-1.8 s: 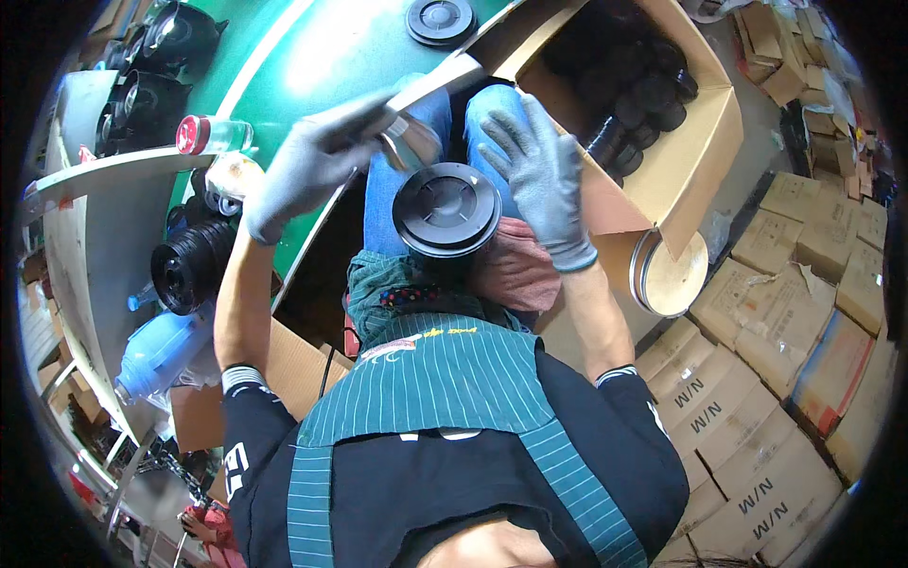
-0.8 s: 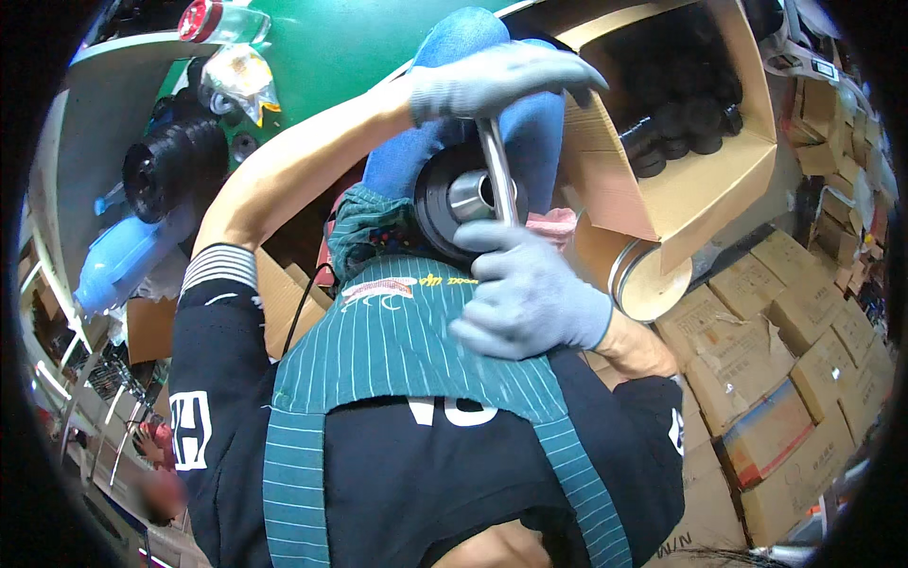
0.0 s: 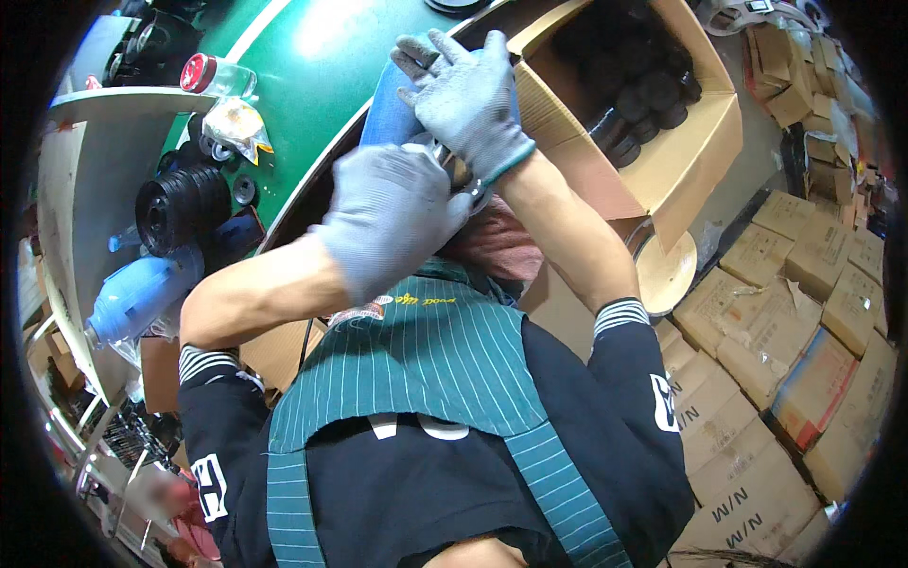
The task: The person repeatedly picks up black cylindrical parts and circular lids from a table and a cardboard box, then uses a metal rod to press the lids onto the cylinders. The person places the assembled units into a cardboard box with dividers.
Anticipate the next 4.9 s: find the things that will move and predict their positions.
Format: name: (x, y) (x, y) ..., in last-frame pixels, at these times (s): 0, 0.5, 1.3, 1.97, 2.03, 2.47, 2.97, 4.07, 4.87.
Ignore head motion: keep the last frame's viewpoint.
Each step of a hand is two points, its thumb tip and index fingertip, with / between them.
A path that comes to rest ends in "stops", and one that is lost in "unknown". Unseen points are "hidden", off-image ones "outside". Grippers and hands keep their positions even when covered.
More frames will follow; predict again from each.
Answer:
metal T-handle wrench: (451, 163) (437, 160) (428, 165) (408, 99) (355, 72) (319, 89) (320, 79) stops
black thermos jug: (465, 210) (465, 210) (465, 210) (465, 210) (431, 211) (452, 138) outside hidden hidden
round black lid: (461, 185) (435, 189) (436, 193) (441, 182) (445, 179) (514, 104) outside hidden hidden
tall stack of black lids: (606, 128) (606, 128) (606, 128) (606, 128) (606, 128) (606, 128) (606, 128) (606, 128) (587, 142)
left hand: (470, 195)/(422, 181) (417, 142)/(401, 144) (409, 156)/(404, 161) (361, 118)/(357, 139) (334, 113)/(338, 135) (332, 120)/(298, 106) outside outside (586, 137)/(572, 148)
right hand: (497, 31)/(429, 35) (447, 131)/(469, 150) (439, 132)/(450, 132) (448, 213)/(500, 136) (447, 223)/(495, 142) (507, 158)/(535, 96) (358, 22)/(349, 11) (506, 213)/(508, 191) (609, 113)/(623, 105)

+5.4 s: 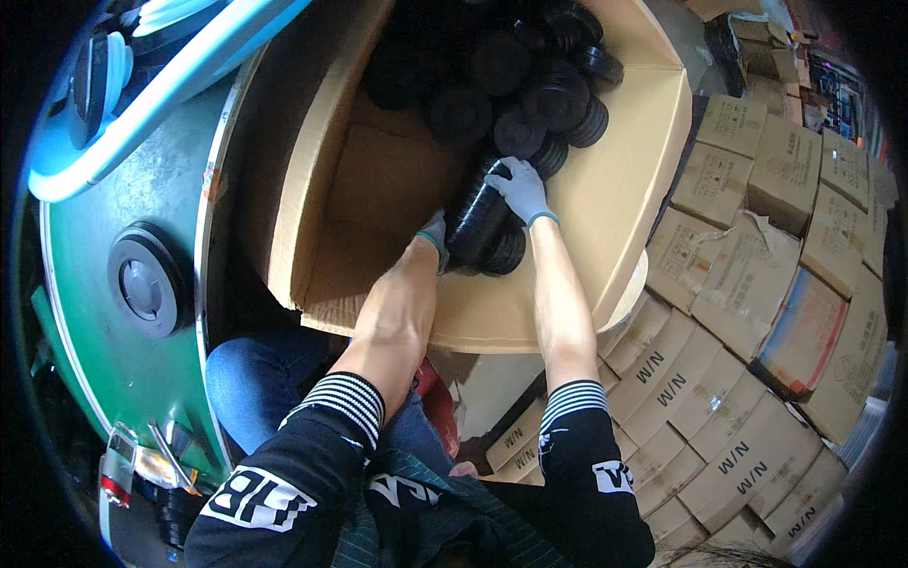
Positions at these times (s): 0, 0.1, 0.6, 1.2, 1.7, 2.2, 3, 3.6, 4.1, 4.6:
tall stack of black lids: (478, 210) (473, 204) (490, 183) (86, 352) (53, 291) (45, 187) hidden hidden hidden hidden
short stack of black lids: hidden hidden hidden hidden hidden hidden (467, 188) (452, 193) (447, 203) (440, 211)
left hand: (455, 200)/(447, 207) (445, 190)/(436, 197) (460, 156)/(428, 156) unknown
right hand: (486, 177)/(501, 161) (489, 168)/(496, 158) (544, 190)/(543, 180) (196, 247)/(160, 231) (127, 219)/(113, 214) (115, 130)/(116, 114) (454, 175)/(445, 187) (441, 198)/(462, 181) (439, 225)/(448, 216) (458, 192)/(475, 180)

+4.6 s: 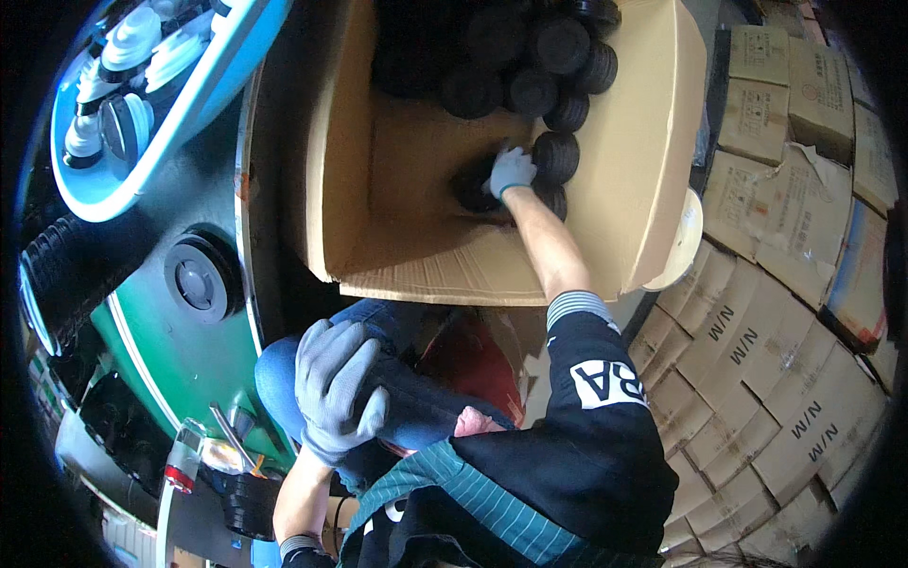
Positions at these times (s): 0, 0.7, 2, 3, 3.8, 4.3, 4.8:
short stack of black lids: (482, 185) (525, 206) (506, 199) (177, 373) (139, 349) stops
black thermos jug: (74, 416) (74, 416) (74, 416) (74, 416) (74, 416) (75, 422) outside
left hand: (390, 394)/(371, 345) (397, 400)/(382, 348) (405, 387)/(395, 337) (163, 389)/(154, 345) (122, 344)/(121, 336) (90, 388)/(80, 391) (257, 558)/(230, 566)
right hand: (495, 163)/(509, 149) (545, 213)/(516, 218) (516, 212)/(495, 222) (180, 378)/(146, 305) (389, 345)/(366, 295) (308, 420)/(276, 370) (294, 545)/(260, 565)

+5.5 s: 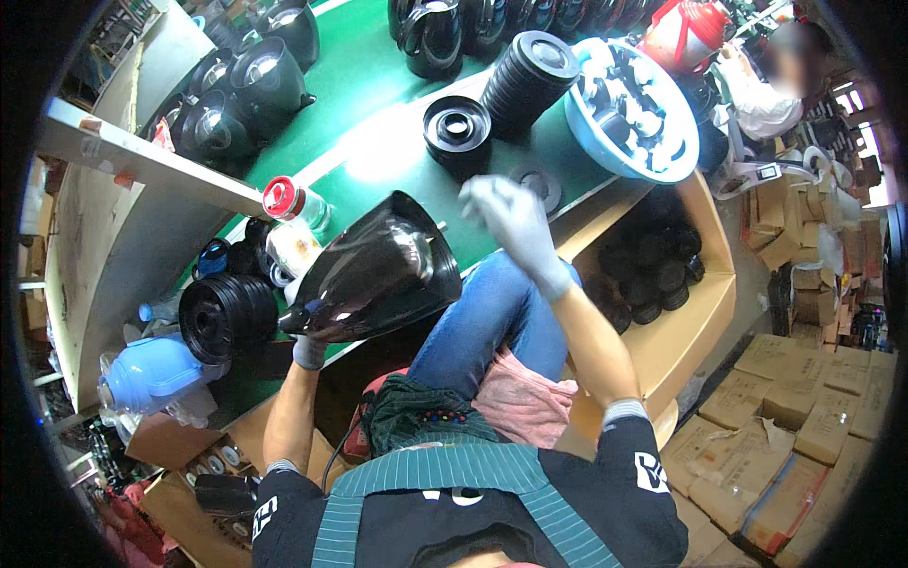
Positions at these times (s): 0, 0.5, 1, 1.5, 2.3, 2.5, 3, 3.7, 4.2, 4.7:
metal T-handle wrench: (440, 227) (440, 227) (440, 227) (440, 227) (440, 227) (440, 227) (440, 227) (440, 227) (400, 252) (526, 368)
black thermos jug: (376, 273) (367, 275) (374, 283) (442, 326) (470, 374) (440, 353) (463, 402) (504, 415) stops
round black lid: (457, 125) (473, 148) (470, 213) (531, 339) (555, 370) (527, 357) (554, 416) (578, 421) (527, 399) (527, 399)
left hand: (341, 286)/(342, 260) (362, 310)/(351, 270) (374, 317)/(369, 278) (391, 330)/(394, 296) (397, 338)/(411, 313) (382, 321)/(389, 299) (391, 341)/(395, 312) (448, 391)/(460, 362) (394, 264)/(386, 233) (502, 379)/(519, 339)
right hand: (477, 187)/(472, 197) (504, 150)/(505, 163) (501, 233)/(510, 214) (527, 391)/(539, 346) (556, 354)/(535, 321) (523, 438)/(578, 341) (543, 447)/(584, 346) (576, 360)/(557, 341) (521, 332)/(516, 308) (593, 322)/(560, 298)

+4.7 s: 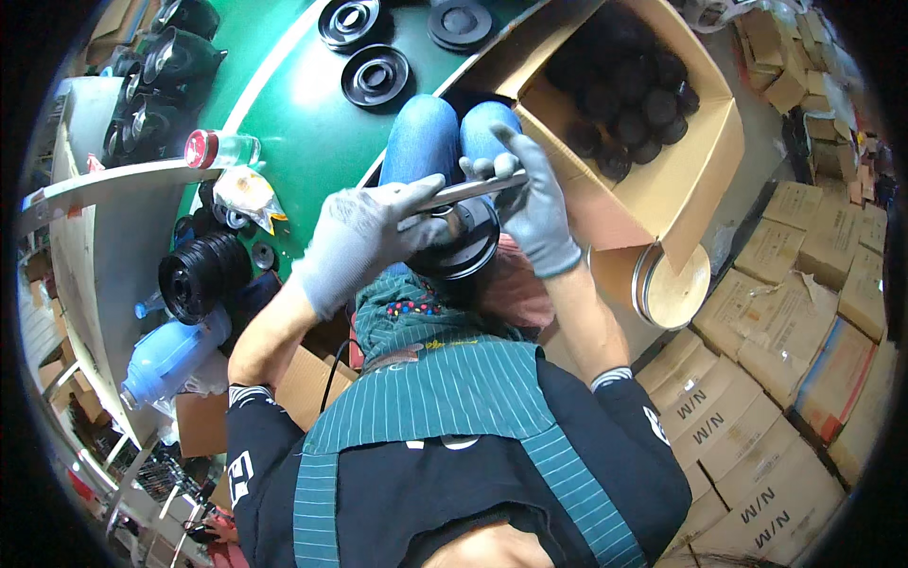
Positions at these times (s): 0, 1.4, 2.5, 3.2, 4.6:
metal T-handle wrench: (451, 206) (450, 218) (435, 201) (295, 139) (295, 139)
black thermos jug: (457, 270) (457, 270) (457, 270) (418, 144) outside
round black lid: (454, 239) (473, 251) (437, 248) (497, 81) hidden
left hand: (436, 230)/(439, 177) (445, 210)/(436, 200) (389, 171)/(391, 159) (373, 225)/(339, 189) unknown
right hand: (537, 140)/(490, 124) (510, 87)/(430, 92) (454, 257)/(483, 201) (528, 112)/(497, 100) (350, 118)/(336, 69)

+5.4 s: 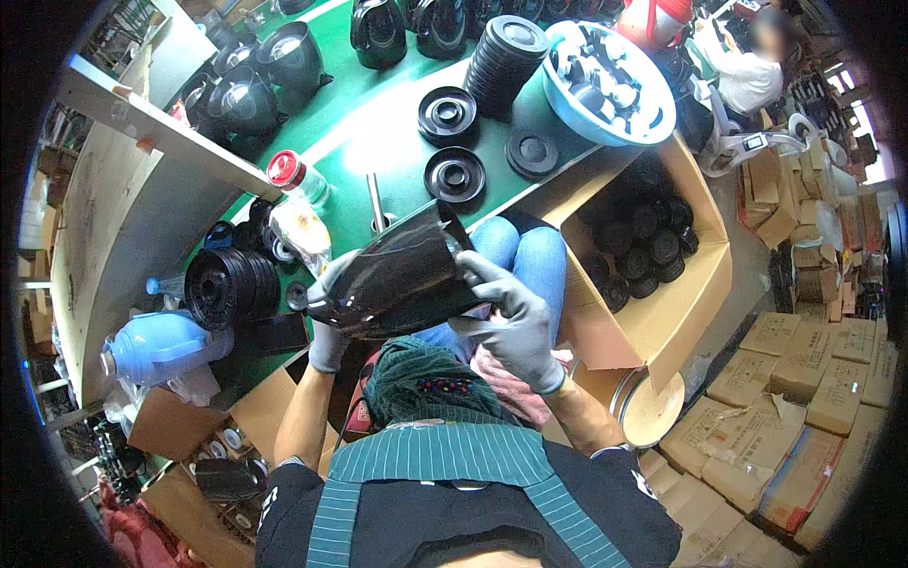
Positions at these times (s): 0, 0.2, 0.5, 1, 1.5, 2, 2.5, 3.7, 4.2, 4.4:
round black lid: (454, 175) (454, 175) (445, 182) (454, 240) (480, 299) (519, 278) (527, 293) (531, 316) (534, 325) (573, 298)
black thermos jug: (394, 277) (369, 281) (361, 279) (366, 276) (399, 288) (423, 279) (444, 289) (435, 317) (444, 313) (477, 307)
left hand: (364, 294)/(354, 258) (346, 305)/(339, 276) (342, 314)/(332, 284) (291, 292)/(337, 288) (367, 287)/(386, 261) (374, 272)/(382, 246) (392, 267)/(399, 239) (373, 281)/(388, 262) (383, 297)/(390, 268) (410, 291)/(424, 270)
right hand: (454, 325)/(463, 295) (450, 250)/(439, 240) (451, 185)/(490, 153) (450, 277)/(467, 234) (465, 367)/(495, 313) (515, 301)/(520, 238) (538, 281)/(512, 249) (544, 365)/(542, 257) (529, 388)/(556, 270) (575, 302)/(557, 265)

